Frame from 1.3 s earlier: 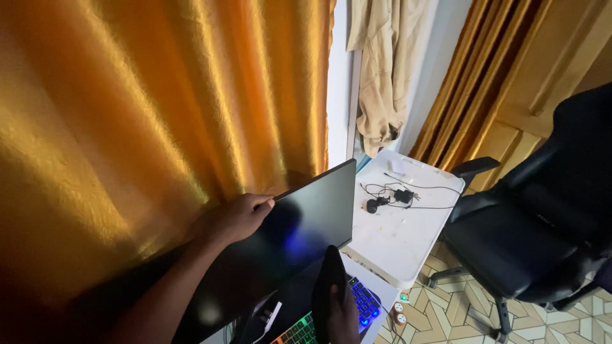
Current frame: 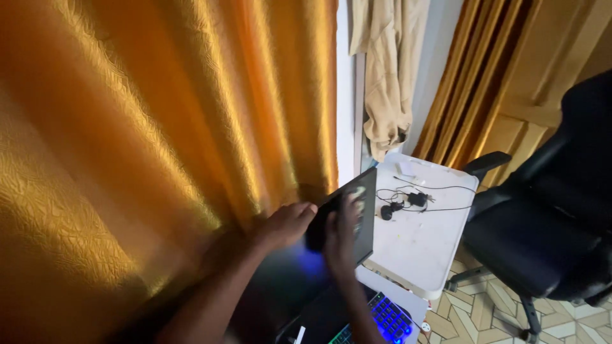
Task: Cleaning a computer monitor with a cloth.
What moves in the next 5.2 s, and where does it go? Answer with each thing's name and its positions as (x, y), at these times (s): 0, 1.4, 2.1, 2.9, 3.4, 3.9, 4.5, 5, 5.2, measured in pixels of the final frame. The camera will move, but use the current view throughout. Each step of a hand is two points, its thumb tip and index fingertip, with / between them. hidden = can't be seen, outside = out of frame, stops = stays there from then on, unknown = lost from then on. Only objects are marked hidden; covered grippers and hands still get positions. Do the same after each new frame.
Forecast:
camouflage cleaning cloth pad with black underside: (337, 218) (363, 227) (366, 220) (363, 227) (356, 194) (355, 211) (343, 237) (359, 237) (361, 241)
left hand: (314, 208)/(310, 217) (357, 176)/(354, 169) (356, 175)/(355, 171) (357, 176)/(355, 174) (350, 173)/(349, 187) (362, 177)/(359, 174) (369, 183)/(359, 175) (371, 249)/(360, 218) (362, 269)/(347, 235)
right hand: (331, 217)/(347, 197) (349, 229)/(367, 210) (355, 216)/(370, 197) (354, 222)/(368, 207) (342, 203)/(355, 181) (345, 221)/(359, 200) (355, 231)/(344, 234) (367, 224)/(355, 229) (374, 225)/(350, 231)

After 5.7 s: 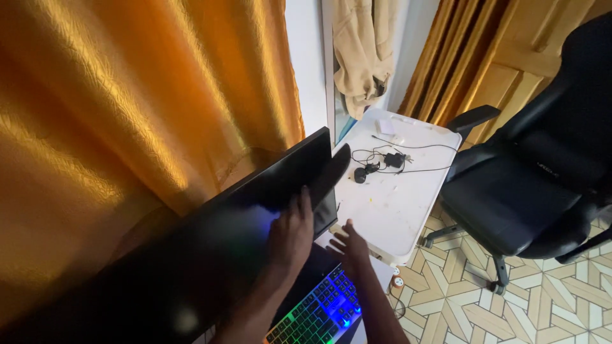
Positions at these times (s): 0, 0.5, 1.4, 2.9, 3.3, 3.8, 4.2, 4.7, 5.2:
camouflage cleaning cloth pad with black underside: (318, 184) (315, 219) (320, 214) (326, 237) (334, 219) (310, 215) (316, 230) (323, 205) (305, 231)
left hand: (303, 212)/(301, 188) (297, 244)/(296, 228) (302, 239)/(301, 218) (310, 257)/(309, 244) (326, 226)/(322, 223) (296, 227)/(292, 224) (306, 236)/(303, 236) (307, 223)/(302, 218) (289, 249)/(285, 232)
right hand: (350, 222)/(342, 228) (345, 225)/(319, 227) (337, 231)/(328, 231) (328, 235)/(322, 231) (335, 225)/(322, 224) (339, 226)/(329, 231) (325, 238)/(325, 234) (337, 230)/(328, 229) (335, 231)/(333, 229)

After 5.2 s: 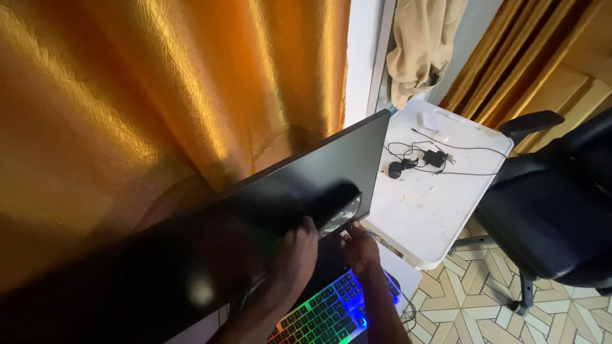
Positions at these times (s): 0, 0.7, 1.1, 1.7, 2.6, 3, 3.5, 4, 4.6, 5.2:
camouflage cleaning cloth pad with black underside: (327, 222) (345, 220) (335, 195) (326, 225) (324, 222) (358, 191) (320, 214) (332, 221) (359, 193) (316, 208)
left hand: (308, 237)/(305, 220) (334, 233)/(329, 219) (311, 208)/(306, 191) (311, 238)/(311, 231) (306, 229)/(304, 224) (336, 205)/(333, 199) (306, 240)/(297, 223) (316, 231)/(314, 229) (336, 203)/(334, 204) (293, 230)/(289, 219)

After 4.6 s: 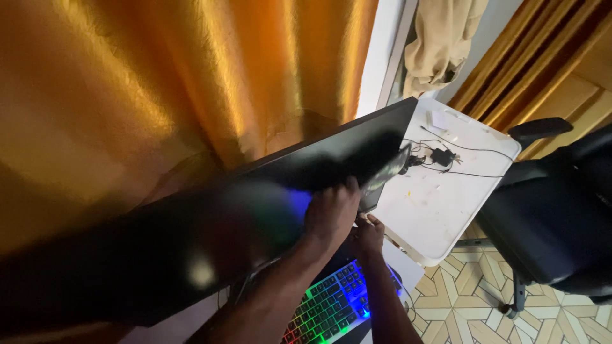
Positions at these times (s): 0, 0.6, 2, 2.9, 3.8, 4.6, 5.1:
camouflage cleaning cloth pad with black underside: (371, 183) (325, 196) (269, 252) (251, 240) (100, 258) (120, 276) (87, 267)
left hand: (346, 193)/(344, 193) (301, 217)/(297, 205) (248, 265)/(250, 263) (213, 275)/(219, 264) (56, 246)/(81, 228) (64, 251)/(94, 225) (86, 237)/(107, 237)
right hand: (360, 214)/(366, 215) (360, 214)/(367, 213) (355, 217)/(359, 214) (233, 225)/(265, 213) (64, 290)/(88, 246) (86, 284)/(104, 258) (53, 263)/(61, 250)

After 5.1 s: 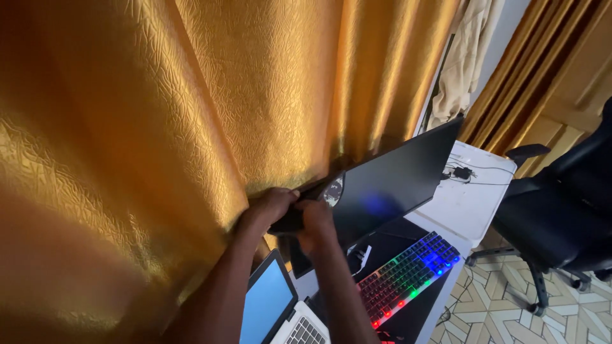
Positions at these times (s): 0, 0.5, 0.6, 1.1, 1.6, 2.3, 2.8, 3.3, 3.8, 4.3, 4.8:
camouflage cleaning cloth pad with black underside: (312, 203) (309, 210) (312, 202) (310, 220) (316, 223) (316, 226) (326, 221) (358, 194) (331, 178) (317, 181) (322, 187)
left hand: (297, 192)/(294, 199) (297, 194)/(292, 198) (297, 195)/(292, 202) (300, 193)/(295, 197) (299, 193)/(294, 192) (299, 194)/(290, 193) (305, 193)/(282, 189) (299, 192)/(280, 191) (296, 200)/(291, 201) (297, 193)/(290, 184) (297, 203)/(293, 201)
right hand: (298, 199)/(293, 196) (298, 213)/(292, 205) (297, 203)/(292, 194) (308, 216)/(297, 213) (306, 212)/(293, 211) (303, 221)/(295, 218) (323, 215)/(312, 211) (351, 211)/(349, 196) (331, 214)/(318, 186) (313, 212)/(301, 182) (310, 217)/(298, 186)

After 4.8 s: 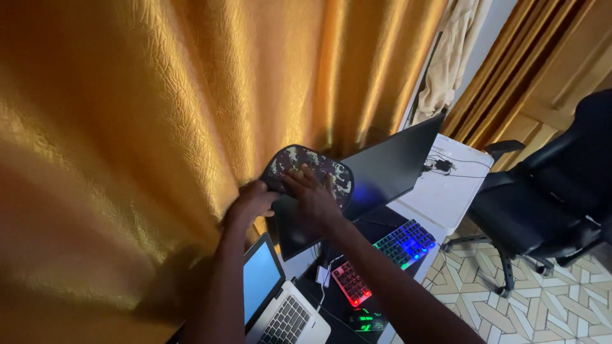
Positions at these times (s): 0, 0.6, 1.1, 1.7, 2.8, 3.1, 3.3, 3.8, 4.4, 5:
camouflage cleaning cloth pad with black underside: (307, 178) (319, 171) (307, 176) (321, 167) (410, 133) (402, 138) (429, 130) (386, 145) (386, 146) (427, 135)
left hand: (283, 193)/(280, 190) (278, 167)/(277, 167) (278, 178)/(278, 181) (280, 174)/(269, 185) (357, 156)/(352, 152) (357, 158)/(354, 151) (358, 158)/(351, 151) (357, 159)/(350, 147) (354, 163)/(347, 147) (407, 163)/(394, 140)
right hand: (295, 206)/(284, 176) (320, 191)/(302, 168) (302, 202)/(290, 173) (326, 179)/(310, 167) (399, 150)/(391, 135) (396, 156)/(387, 139) (414, 144)/(409, 127) (384, 164)/(375, 145) (382, 167)/(373, 147) (427, 151)/(417, 136)

